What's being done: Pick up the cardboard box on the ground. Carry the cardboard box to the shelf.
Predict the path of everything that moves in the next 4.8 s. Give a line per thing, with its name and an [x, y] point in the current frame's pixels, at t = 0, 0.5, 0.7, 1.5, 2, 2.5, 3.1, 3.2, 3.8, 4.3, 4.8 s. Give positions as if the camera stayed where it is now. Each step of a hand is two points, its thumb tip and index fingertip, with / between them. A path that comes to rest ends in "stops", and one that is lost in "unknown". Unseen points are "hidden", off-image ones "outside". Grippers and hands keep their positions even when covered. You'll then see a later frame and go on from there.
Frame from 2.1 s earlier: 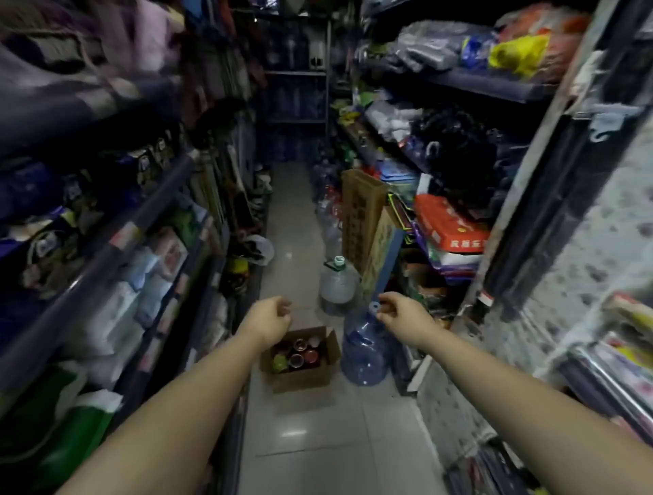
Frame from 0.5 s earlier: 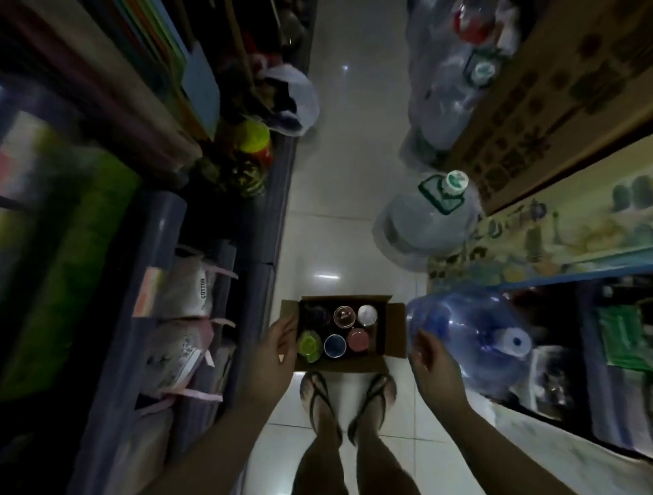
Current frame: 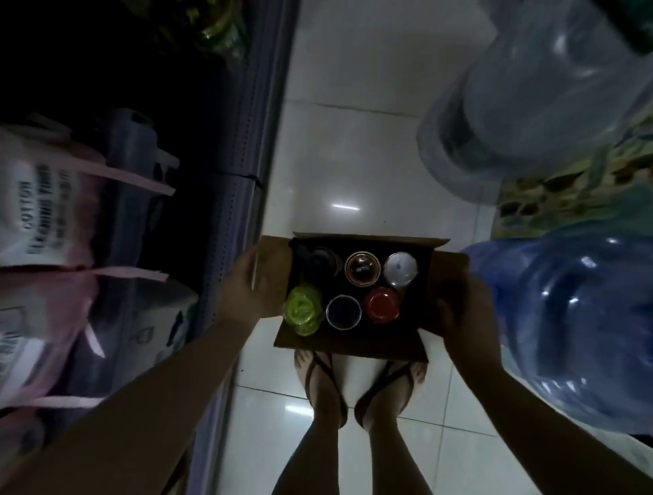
open cardboard box: [355, 296] [356, 294] [359, 294] [361, 318] hidden hidden hidden hidden hidden hidden hidden
navy blue thermos: [344, 312] [344, 312] [344, 312] [343, 329] hidden hidden hidden hidden hidden hidden hidden
red thermos with black label: [383, 305] [382, 305] [382, 305] [399, 335] hidden hidden hidden hidden hidden hidden hidden
gold thermos: [362, 269] [363, 269] [363, 268] [370, 283] hidden hidden hidden hidden hidden hidden hidden
clear glass bottle with silver lid: [400, 269] [401, 269] [401, 269] [426, 285] hidden hidden hidden hidden hidden hidden hidden
lime green sports bottle: [303, 308] [303, 309] [303, 309] [280, 338] hidden hidden hidden hidden hidden hidden hidden
clear bottle with black and orange lid: [319, 264] [319, 264] [320, 264] [310, 274] hidden hidden hidden hidden hidden hidden hidden
left hand: [273, 271]/[264, 250] [278, 281]/[262, 243] [274, 283]/[264, 245] [235, 296]/[222, 247] unknown
right hand: [438, 300]/[442, 289] [443, 287]/[464, 263] [447, 285]/[473, 260] [491, 311]/[522, 276] unknown

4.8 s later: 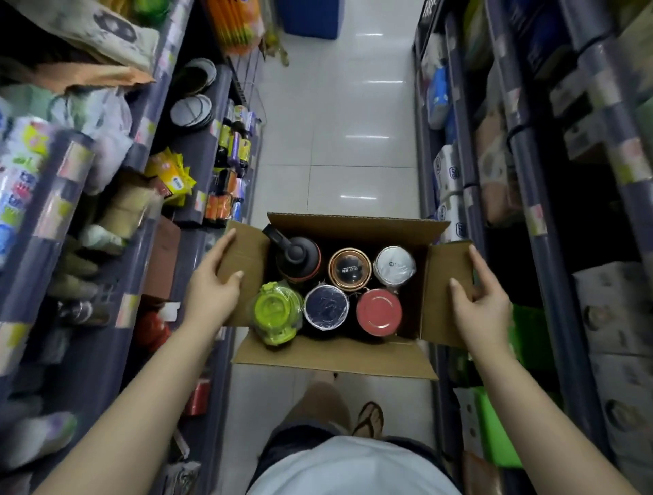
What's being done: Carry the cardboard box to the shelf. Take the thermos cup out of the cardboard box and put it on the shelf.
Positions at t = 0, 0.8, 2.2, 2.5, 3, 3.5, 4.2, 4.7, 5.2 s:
open cardboard box: [343, 294] [383, 33] [237, 29] [273, 101] [340, 296] [280, 491] outside [305, 485] [308, 472]
navy blue thermos: [326, 307] [360, 102] [266, 104] [298, 164] [355, 304] [315, 438] [313, 470] [317, 454] [319, 437]
red thermos with black label: [379, 312] [401, 102] [257, 73] [266, 139] [309, 289] [266, 430] [284, 469] [292, 453] [297, 441]
gold thermos: [349, 269] [378, 76] [233, 97] [261, 173] [326, 337] [289, 482] outside [306, 477] [308, 465]
clear glass bottle with silver lid: [394, 265] [411, 72] [223, 78] [230, 161] [279, 329] [243, 479] outside [283, 477] [286, 466]
lime green sports bottle: [276, 312] [322, 110] [278, 118] [333, 165] [405, 310] [362, 442] [340, 471] [340, 452] [341, 439]
clear bottle with black and orange lid: [298, 258] [338, 69] [235, 120] [291, 195] [374, 360] outside outside [331, 483] [333, 468]
left hand: [239, 271]/[233, 228] [293, 84]/[289, 49] [268, 177]/[231, 180] [349, 230]/[329, 256] [434, 361]/[437, 412] [403, 481]/outside [367, 491]/outside [363, 469]/outside [363, 454]/[368, 482]
right hand: [451, 281]/[471, 244] [455, 85]/[469, 53] [225, 40]/[194, 28] [203, 125]/[163, 122] [231, 299]/[196, 328] [193, 456]/outside [240, 483]/outside [256, 467]/[246, 491] [259, 453]/[247, 475]

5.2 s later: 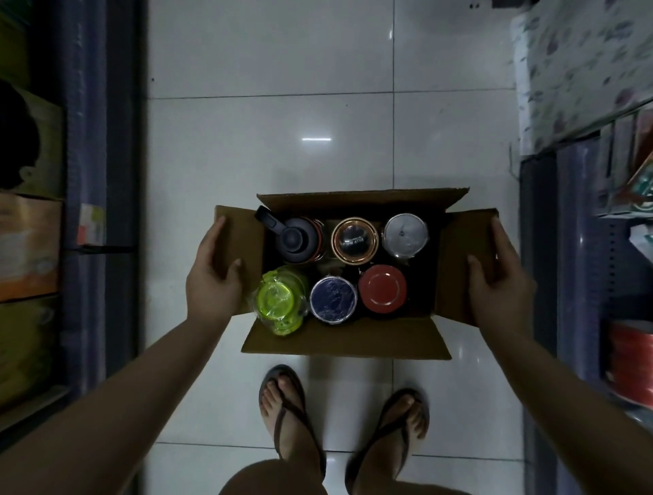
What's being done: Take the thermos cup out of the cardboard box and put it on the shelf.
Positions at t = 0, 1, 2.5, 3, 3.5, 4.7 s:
left hand: [236, 263]/[221, 218] [355, 322]/[341, 269] unknown
right hand: [474, 257]/[500, 217] [374, 315]/[402, 267] unknown

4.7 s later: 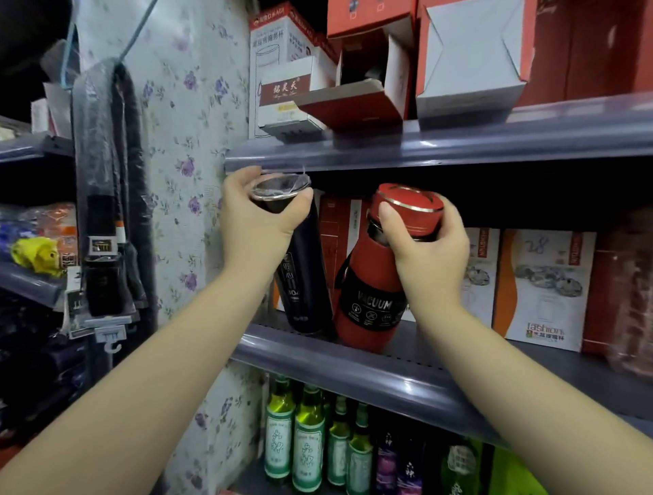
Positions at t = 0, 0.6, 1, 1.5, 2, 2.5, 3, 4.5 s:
navy blue thermos: [297, 255] [309, 266] [300, 265] [288, 263] stops
red thermos with black label: [380, 270] [363, 278] [352, 275] [340, 271] stops
left hand: [308, 191]/[263, 167] [333, 228]/[296, 201] [315, 268]/[299, 226] [296, 266]/[292, 237] [249, 442]/[226, 401] outside unknown
right hand: [382, 206]/[408, 195] [344, 208]/[369, 215] [335, 281]/[354, 262] [317, 280]/[349, 265] [310, 438]/[323, 385] outside outside outside

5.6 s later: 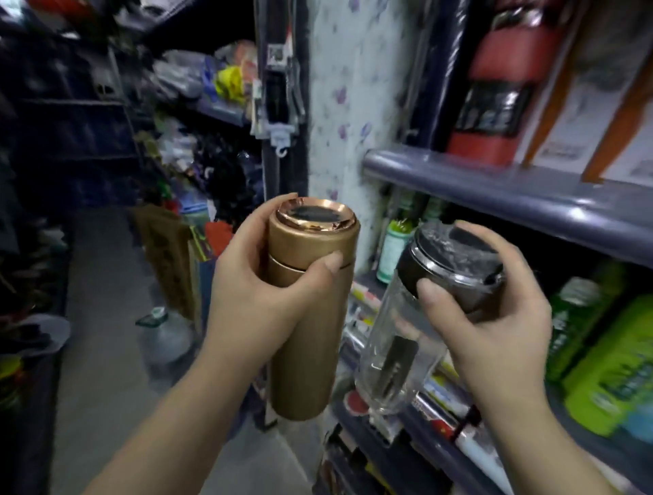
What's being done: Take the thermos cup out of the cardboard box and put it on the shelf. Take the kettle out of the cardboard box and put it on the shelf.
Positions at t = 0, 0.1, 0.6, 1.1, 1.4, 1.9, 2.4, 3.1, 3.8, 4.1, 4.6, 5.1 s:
gold thermos: [308, 306] [335, 275] [566, 15] outside [632, 22] [637, 55] outside outside stops
clear glass bottle with silver lid: [420, 322] [455, 305] outside outside outside outside outside hidden hidden hidden hidden hidden
left hand: [335, 263]/[308, 204] [363, 232]/[340, 165] outside outside outside outside outside [333, 283]/[298, 250] outside outside outside outside
right hand: [416, 283]/[456, 226] [460, 246]/[500, 190] outside outside outside outside outside [374, 268]/[390, 230] outside outside outside outside

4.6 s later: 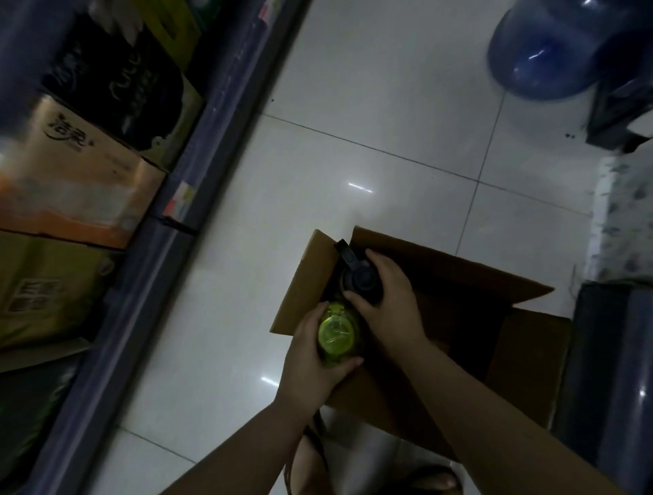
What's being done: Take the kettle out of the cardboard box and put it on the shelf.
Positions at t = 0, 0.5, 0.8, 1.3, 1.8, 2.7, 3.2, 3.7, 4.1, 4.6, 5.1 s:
clear bottle with black and orange lid: [361, 280] [375, 277] [420, 272] hidden hidden hidden hidden hidden hidden hidden hidden
left hand: [366, 362]/[333, 302] [366, 354]/[334, 298] [381, 363]/[334, 291] unknown
right hand: [344, 293]/[365, 253] [361, 289]/[381, 248] [401, 293]/[437, 233] unknown

